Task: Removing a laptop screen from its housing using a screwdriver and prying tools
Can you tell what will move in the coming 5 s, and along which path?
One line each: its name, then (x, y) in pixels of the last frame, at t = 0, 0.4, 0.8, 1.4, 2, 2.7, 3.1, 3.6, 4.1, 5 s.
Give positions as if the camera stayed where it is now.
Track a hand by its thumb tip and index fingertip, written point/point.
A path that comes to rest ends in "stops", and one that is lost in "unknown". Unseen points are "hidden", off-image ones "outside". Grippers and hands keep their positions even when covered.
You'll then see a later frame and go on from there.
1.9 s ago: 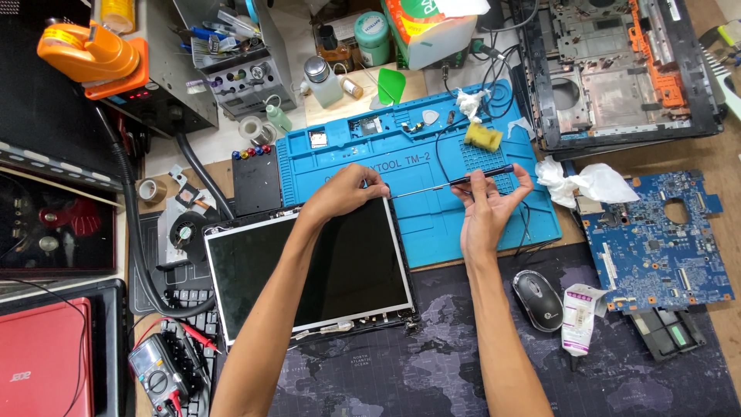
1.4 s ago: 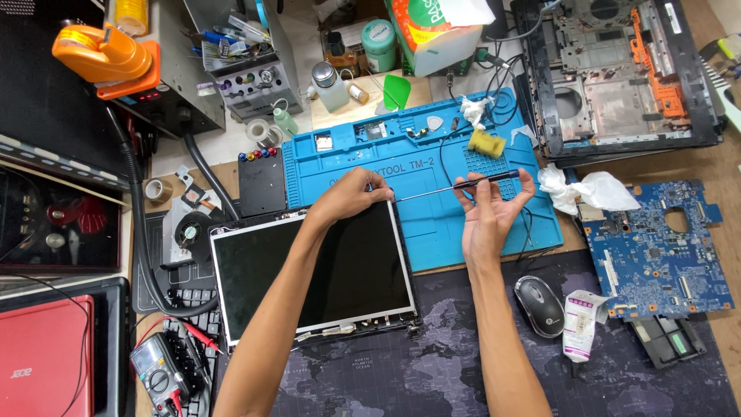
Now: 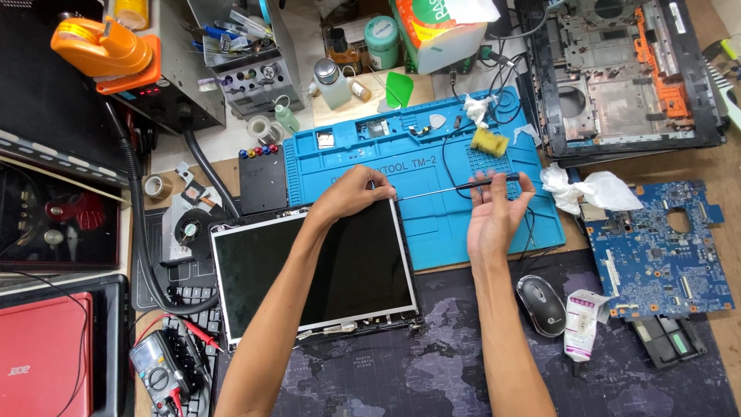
black precision screwdriver with blue cap: (463, 186) (462, 186) (461, 185) (463, 186) (464, 184) (477, 180) (478, 178) (477, 177) (473, 184) (407, 238)
black computer mouse: (541, 306) (541, 306) (541, 306) (541, 306) (541, 306) (541, 306) (541, 306) (541, 306) (541, 306) (524, 303)
left hand: (395, 194)/(392, 200) (394, 193)/(392, 200) (395, 193)/(393, 199) (396, 193)/(394, 198) (398, 189)/(397, 194) (413, 193)/(412, 188) (416, 177)/(417, 179) (393, 124)/(399, 119) (405, 139)/(409, 139) (373, 273)/(387, 277)
right hand: (504, 176)/(521, 176) (505, 177)/(521, 175) (504, 176)/(517, 173) (499, 177)/(521, 174) (496, 177)/(523, 171) (510, 179)/(533, 177) (510, 180)/(533, 180) (509, 179)/(536, 182) (505, 179)/(533, 181) (510, 321)/(514, 298)

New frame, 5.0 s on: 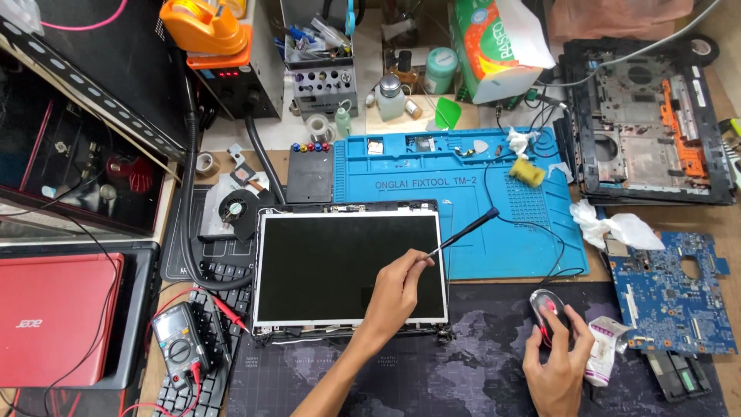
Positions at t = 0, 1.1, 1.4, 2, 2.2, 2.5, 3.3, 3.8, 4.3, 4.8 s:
black precision screwdriver with blue cap: (460, 235) (458, 242) (445, 245) (415, 283) (418, 284) (416, 284) (419, 290) (423, 298) (409, 295) (385, 280)
thin metal hinge bracket: (448, 276) (448, 276) (448, 276) (448, 276) (448, 276) (448, 276) (445, 278) (467, 279) (475, 228) (488, 214)
left hand: (423, 263)/(435, 270) (422, 270)/(433, 273) (413, 279)/(423, 278) (383, 304)/(390, 295) (384, 305)/(390, 296) (382, 304)/(388, 294) (387, 307)/(393, 296) (387, 310)/(394, 300) (377, 310)/(387, 301) (356, 303)/(365, 293)
right hand: (538, 330)/(545, 308) (515, 319)/(535, 300) (458, 299)/(457, 290) (442, 264)/(449, 250) (443, 265)/(446, 251) (445, 273)/(447, 248) (437, 259)/(437, 255) (470, 255)/(473, 240) (491, 268)/(477, 284) (498, 263)/(485, 241)

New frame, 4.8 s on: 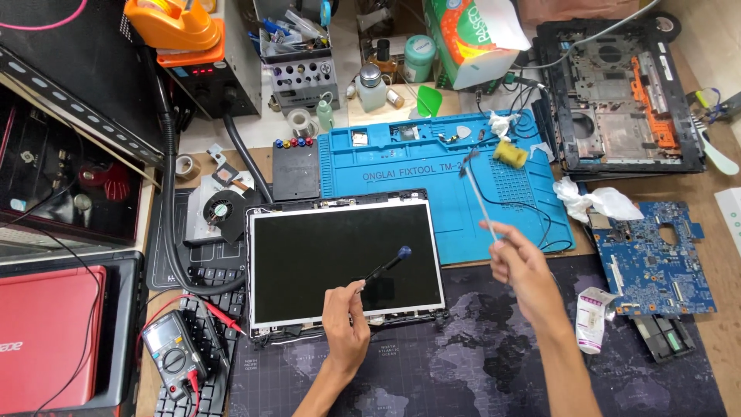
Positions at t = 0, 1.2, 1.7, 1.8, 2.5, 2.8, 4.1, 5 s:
black precision screwdriver with blue cap: (382, 270) (379, 276) (366, 257) (383, 266) (386, 197) (379, 207) (482, 277) (492, 261)
laptop LCD panel: (344, 263) (344, 263) (344, 263) (344, 263) (344, 263) (345, 260) (403, 238) (405, 230)
black laptop screen housing with foil lining: (344, 265) (344, 265) (344, 265) (344, 265) (344, 265) (345, 262) (403, 241) (403, 231)
left hand: (355, 295)/(363, 285) (355, 294)/(361, 280) (360, 300)/(364, 278) (368, 312)/(377, 293) (353, 345)/(335, 330) (329, 343)/(311, 335) (359, 221)/(343, 210) (337, 216)/(342, 210)
right hand: (493, 244)/(478, 224) (424, 87)/(422, 71) (371, 242)/(356, 254) (376, 235)/(366, 252) (375, 192)/(381, 203) (358, 193)/(371, 208) (476, 260)/(474, 282) (488, 233)/(480, 252)

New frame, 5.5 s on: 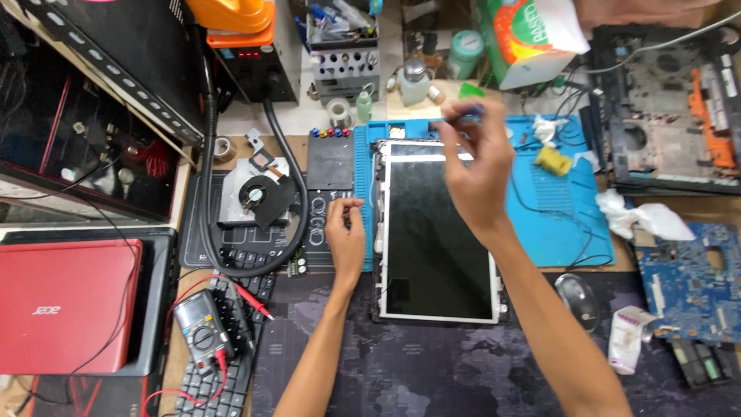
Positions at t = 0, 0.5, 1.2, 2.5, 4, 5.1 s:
black precision screwdriver with blue cap: (468, 123) (316, 64) hidden hidden hidden hidden
laptop LCD panel: (439, 232) (439, 232) (439, 232) (440, 224) (338, 216) (330, 216)
left hand: (352, 209)/(362, 206) (349, 209)/(359, 204) (355, 210)/(362, 206) (388, 243)/(387, 216) (313, 225)/(316, 217) (309, 219)/(310, 205)
right hand: (442, 123)/(454, 106) (316, 74)/(322, 66) (380, 187)/(377, 184) (502, 258)/(501, 237) (384, 245)/(380, 231) (373, 244)/(380, 232)

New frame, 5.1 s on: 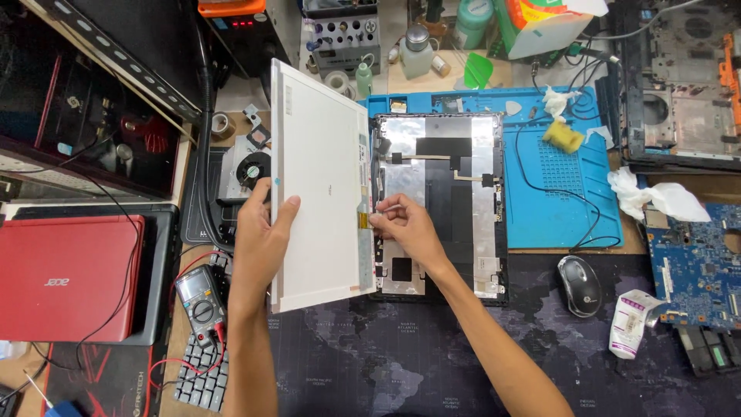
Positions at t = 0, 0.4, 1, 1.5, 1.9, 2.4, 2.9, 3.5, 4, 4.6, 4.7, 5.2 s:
laptop LCD panel: (324, 191) (328, 190) (333, 189) (305, 190) (319, 189) (416, 203) (586, 231) outside outside (733, 75) (731, 79) (717, 79)
left hand: (299, 193)/(300, 179) (301, 193)/(304, 184) (307, 191)/(309, 179) (274, 204)/(275, 190) (300, 218)/(297, 203) (377, 249)/(385, 253) (490, 231)/(504, 229) (527, 240)/(522, 213) stops
right hand: (369, 221)/(378, 209) (373, 219)/(379, 208) (369, 222)/(373, 210) (377, 216)/(374, 211) (401, 299)/(412, 236) (478, 324)/(462, 283) (619, 346)/(629, 311) outside outside (739, 132)/(723, 136) outside/(733, 146) outside

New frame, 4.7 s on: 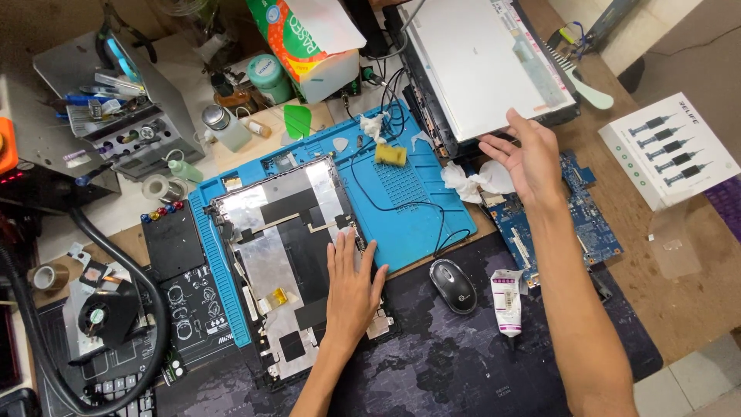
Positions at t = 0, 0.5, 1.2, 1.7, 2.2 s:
left hand: (388, 265)/(375, 242) (387, 268)/(373, 246) (385, 269)/(373, 247) (360, 276)/(364, 256) (203, 305)/(216, 286)
right hand: (512, 111)/(509, 119) (505, 124)/(528, 96) (448, 163)/(455, 145) (445, 179)/(450, 148) (347, 295)/(346, 263)

